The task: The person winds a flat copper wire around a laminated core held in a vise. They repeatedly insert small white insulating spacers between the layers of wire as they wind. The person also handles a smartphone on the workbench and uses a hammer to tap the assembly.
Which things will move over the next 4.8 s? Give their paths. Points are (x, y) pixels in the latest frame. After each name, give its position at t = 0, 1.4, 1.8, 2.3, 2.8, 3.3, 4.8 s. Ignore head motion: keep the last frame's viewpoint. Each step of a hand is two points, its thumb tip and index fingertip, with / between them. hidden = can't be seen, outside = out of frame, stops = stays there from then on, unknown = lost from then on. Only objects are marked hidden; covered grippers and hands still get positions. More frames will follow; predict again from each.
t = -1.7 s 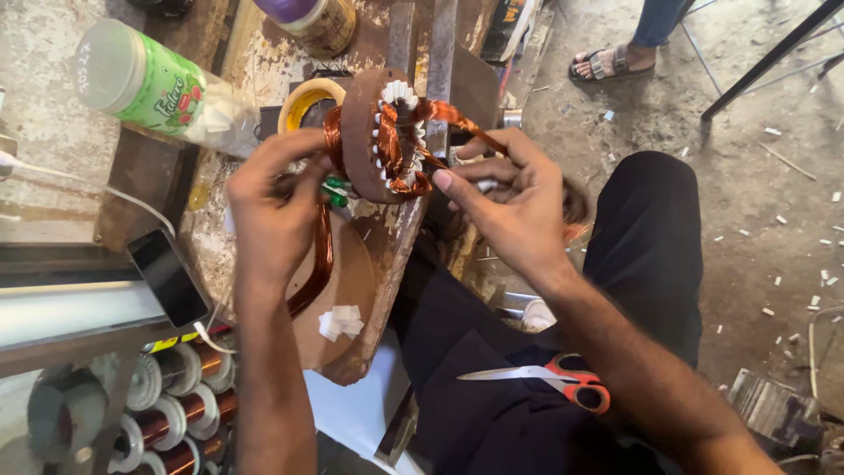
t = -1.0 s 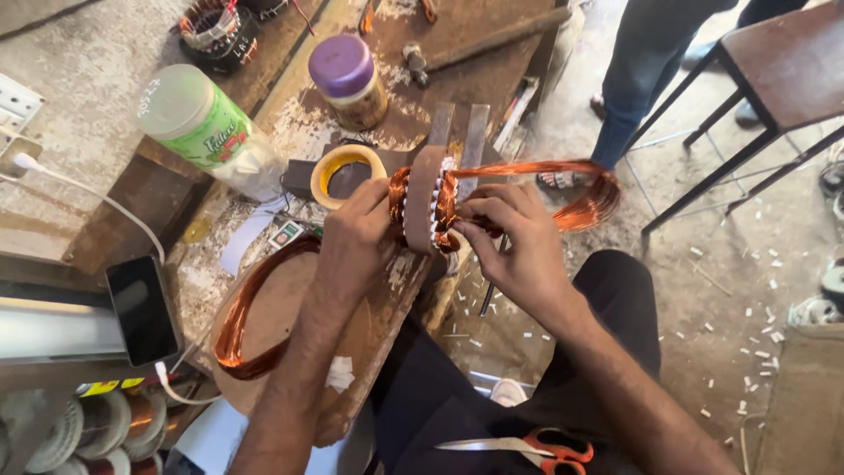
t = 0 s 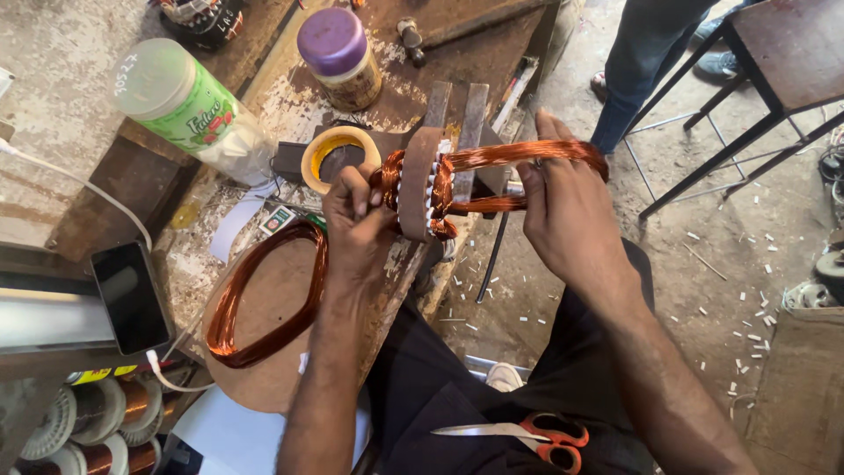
round laminated stator core with copper windings: (422, 185) (431, 181) (432, 176) (428, 173) (436, 172) (423, 171) (432, 163)
copper wire coil loop: (527, 172) (499, 208) (512, 210) (513, 209) (527, 217) (512, 216) (522, 215)
left hand: (385, 217)/(359, 204) (409, 194)/(402, 169) (408, 190)/(407, 157) (422, 195)/(416, 161) (415, 176)/(410, 152) (426, 194)/(407, 153) (386, 351)/(364, 325)
right hand: (525, 169)/(537, 129) (474, 184)/(468, 170) (507, 171)/(487, 164) (505, 251)/(519, 240) (563, 264)/(574, 265) (551, 254)/(560, 262) (417, 316)/(410, 300)

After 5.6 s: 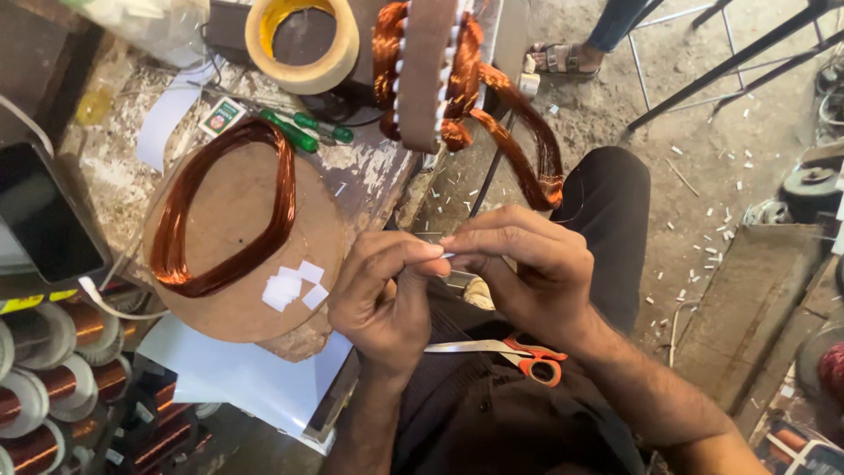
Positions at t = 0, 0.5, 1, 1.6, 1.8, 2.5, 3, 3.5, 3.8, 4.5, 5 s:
round laminated stator core with copper windings: (426, 69) (430, 64) (422, 79) (446, 77) (446, 77) (446, 77) (446, 77) (422, 95) (426, 99) (413, 102) (413, 110)
copper wire coil loop: (521, 136) (521, 136) (521, 136) (521, 136) (521, 136) (521, 136) (521, 136) (521, 136) (521, 136) (522, 160) (567, 169)
small white insulating spacer: (446, 255) (485, 68) hidden hidden hidden hidden hidden hidden hidden hidden hidden
small white insulating spacer: (314, 297) (314, 297) (314, 297) (314, 297) (310, 303) (415, 260) (434, 267) (471, 135) hidden hidden hidden
left hand: (435, 257)/(430, 248) (423, 158)/(359, 48) (418, 166)/(363, 58) (442, 173)/(340, 117) (434, 244)/(356, 213) (405, 273)/(395, 254) (418, 266)/(420, 254) (428, 198)/(348, 132) (430, 175)/(359, 141) (469, 138)/(355, 119) (458, 136)/(373, 135)
right hand: (469, 248)/(458, 235) (494, 88)/(502, 65) (471, 72)/(477, 52) (358, 297)/(328, 275) (336, 314)/(299, 306) (429, 273)/(418, 246) (450, 270)/(443, 256) (483, 147)/(492, 128) (474, 138)/(480, 114) (511, 212)/(528, 198) (663, 172)/(633, 118)

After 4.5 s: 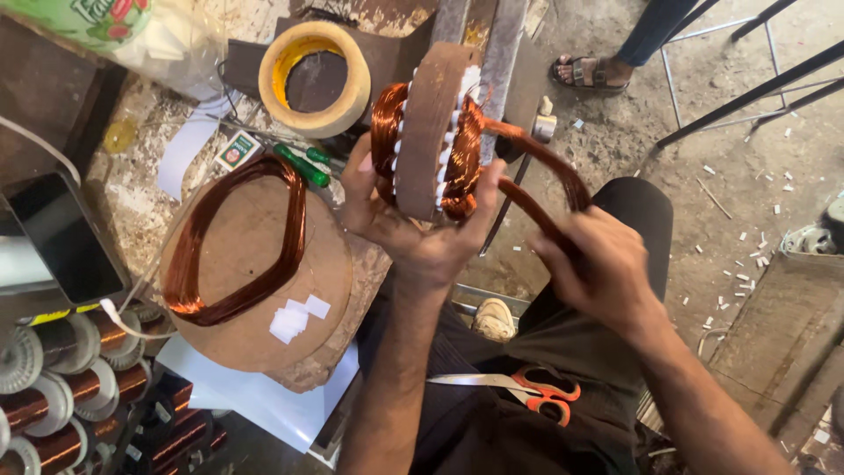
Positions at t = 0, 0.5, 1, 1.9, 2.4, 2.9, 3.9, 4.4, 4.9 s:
round laminated stator core with copper windings: (431, 132) (432, 134) (428, 136) (444, 148) (429, 144) (433, 132) (424, 128) (425, 129) (419, 134)
copper wire coil loop: (547, 189) (598, 210) (555, 141) (519, 161) (520, 156) (531, 157) (512, 177) (525, 169) (531, 181)
left hand: (492, 176)/(368, 166) (480, 166)/(389, 172) (357, 167)/(387, 164) (384, 153)/(406, 136) (374, 167)/(391, 142) (376, 165)/(392, 152) (389, 111)/(389, 87) (423, 139)/(424, 104) (425, 160)/(423, 123)
right hand: (533, 243)/(552, 231) (709, 229)/(677, 162) (495, 223)/(481, 190) (495, 196)/(493, 172) (495, 185)/(491, 167) (519, 136)/(514, 103) (502, 123)/(504, 103) (502, 90)/(518, 66) (529, 242)/(549, 222)

